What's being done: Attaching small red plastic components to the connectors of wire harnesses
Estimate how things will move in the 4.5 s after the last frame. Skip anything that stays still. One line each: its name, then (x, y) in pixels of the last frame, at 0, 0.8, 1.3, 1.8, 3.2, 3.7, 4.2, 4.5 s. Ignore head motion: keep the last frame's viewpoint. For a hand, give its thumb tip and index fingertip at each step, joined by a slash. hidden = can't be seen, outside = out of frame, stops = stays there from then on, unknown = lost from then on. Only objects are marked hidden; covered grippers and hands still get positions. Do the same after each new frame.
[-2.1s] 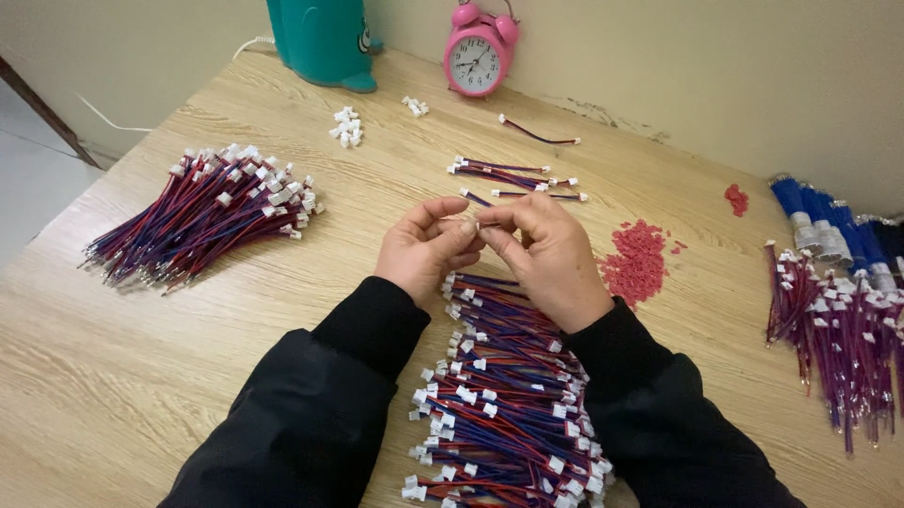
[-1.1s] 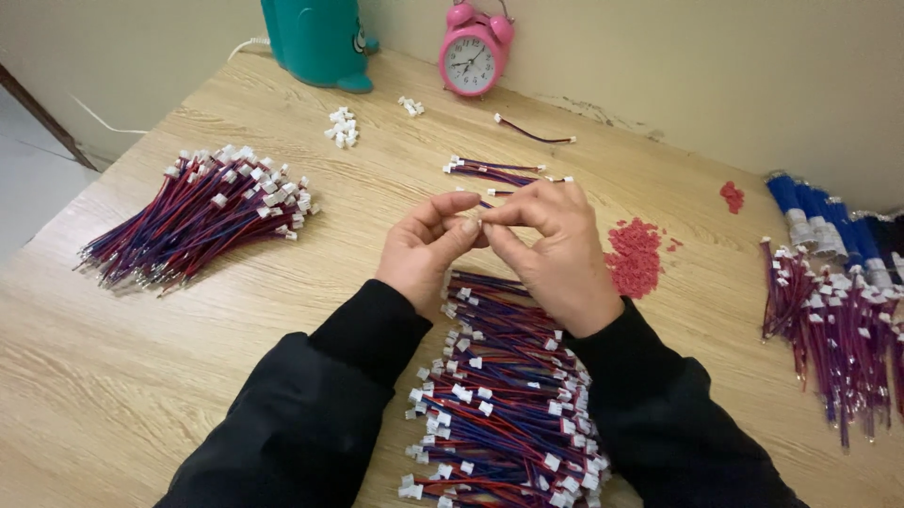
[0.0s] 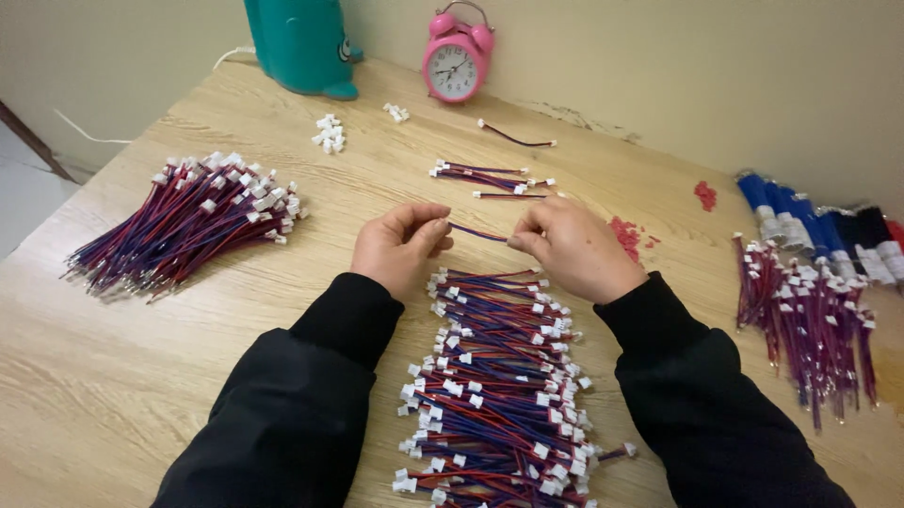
red and blue wire harness with white connectors: (490, 236) (484, 237) (487, 248) (463, 225) (463, 222) (466, 222) (465, 223) (481, 206)
left hand: (444, 225)/(447, 212) (447, 221)/(443, 226) (445, 220)/(443, 215) (439, 214)/(435, 205) (444, 219)/(443, 211) (446, 219)/(441, 209) (446, 220)/(441, 208) (432, 211)/(429, 202)
right hand: (510, 240)/(520, 238) (573, 266)/(577, 259) (562, 247)/(568, 250) (472, 236)/(467, 212) (467, 239)/(464, 221) (473, 228)/(472, 216) (477, 239)/(471, 223) (487, 238)/(476, 224)

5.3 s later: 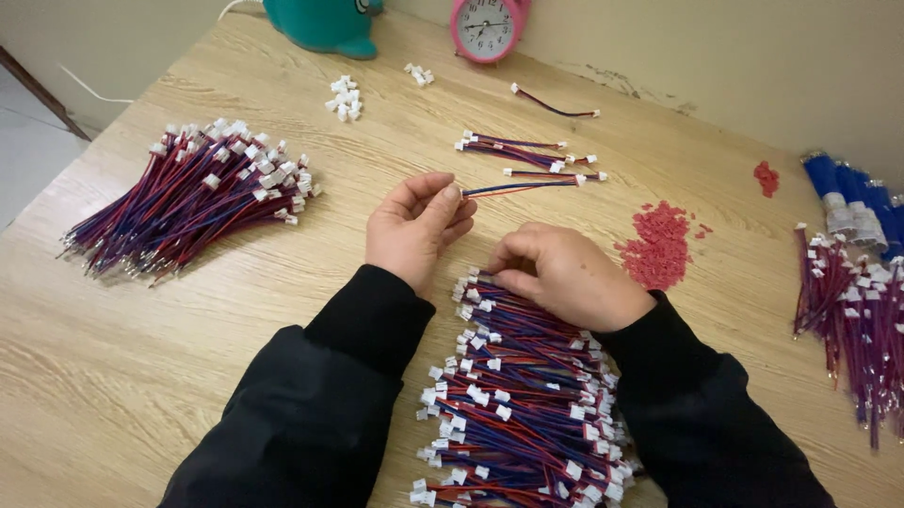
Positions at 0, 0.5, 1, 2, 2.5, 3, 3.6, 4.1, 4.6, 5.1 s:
red and blue wire harness with white connectors: (521, 186) (524, 191) (524, 192) (507, 229) (505, 230) (515, 225) (515, 224) (509, 223) (522, 223) (518, 226)
left hand: (454, 191)/(449, 180) (457, 192)/(454, 182) (458, 192)/(455, 183) (494, 217)/(495, 205) (499, 222)/(498, 216) (493, 226)/(498, 220) (487, 217)/(480, 187) stops
right hand: (497, 280)/(493, 271) (494, 279)/(500, 272) (492, 275)/(487, 264) (509, 218)/(510, 217) (504, 214)/(502, 212) (499, 228)/(494, 215) (496, 222)/(499, 216) (494, 224)/(499, 221) (497, 222)/(502, 210) (492, 225)/(492, 220)

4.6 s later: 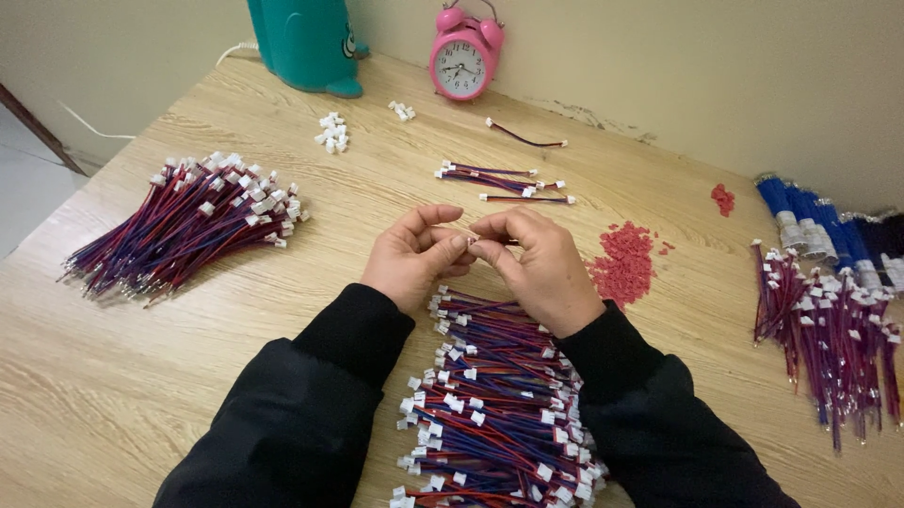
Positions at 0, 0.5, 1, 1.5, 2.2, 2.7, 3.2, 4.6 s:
red and blue wire harness with white connectors: (494, 243) (491, 245) (490, 246) (495, 250) (503, 297) (503, 297) (503, 297) hidden
red and blue wire harness with white connectors: (527, 199) (527, 199) (527, 199) (527, 199) (512, 223) (518, 277) (514, 261) (499, 243)
left hand: (464, 240)/(458, 215) (464, 240)/(457, 216) (462, 239)/(456, 210) (471, 249)/(467, 213) (462, 239)/(457, 215) (477, 256)/(482, 246) (467, 245)/(470, 235) (460, 238)/(450, 220)
right hand: (471, 241)/(475, 231) (466, 244)/(466, 240) (478, 244)/(468, 238) (484, 255)/(471, 246) (487, 224)/(492, 218) (612, 245)/(605, 237) (586, 266)/(591, 267) (463, 243)/(464, 231)

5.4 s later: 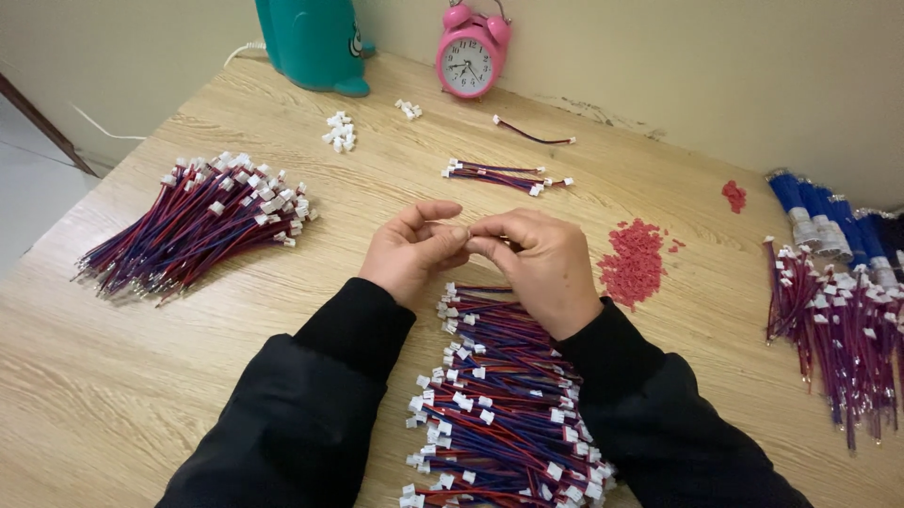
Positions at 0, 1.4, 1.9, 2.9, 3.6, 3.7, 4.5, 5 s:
red and blue wire harness with white connectors: (500, 240) (495, 281) stops
red and blue wire harness with white connectors: (494, 179) (493, 189) (501, 224) (504, 227) (504, 228) (505, 227) (482, 230) (493, 240)
right hand: (467, 238)/(465, 229) (503, 188)/(511, 185) (543, 210)/(540, 204) (607, 255)/(603, 246) (589, 234)/(593, 224) (576, 223)/(579, 201) (489, 235)/(487, 217) (476, 241)/(467, 232)

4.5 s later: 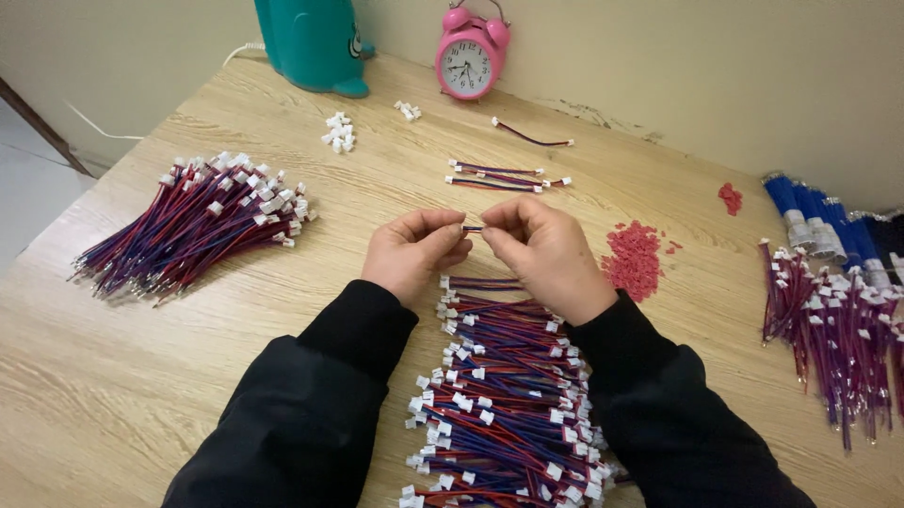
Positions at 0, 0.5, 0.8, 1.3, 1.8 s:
right hand: (488, 234)/(485, 216) (475, 239)/(466, 230) (474, 240)/(477, 223) (466, 234)/(466, 227) (468, 240)/(471, 236)

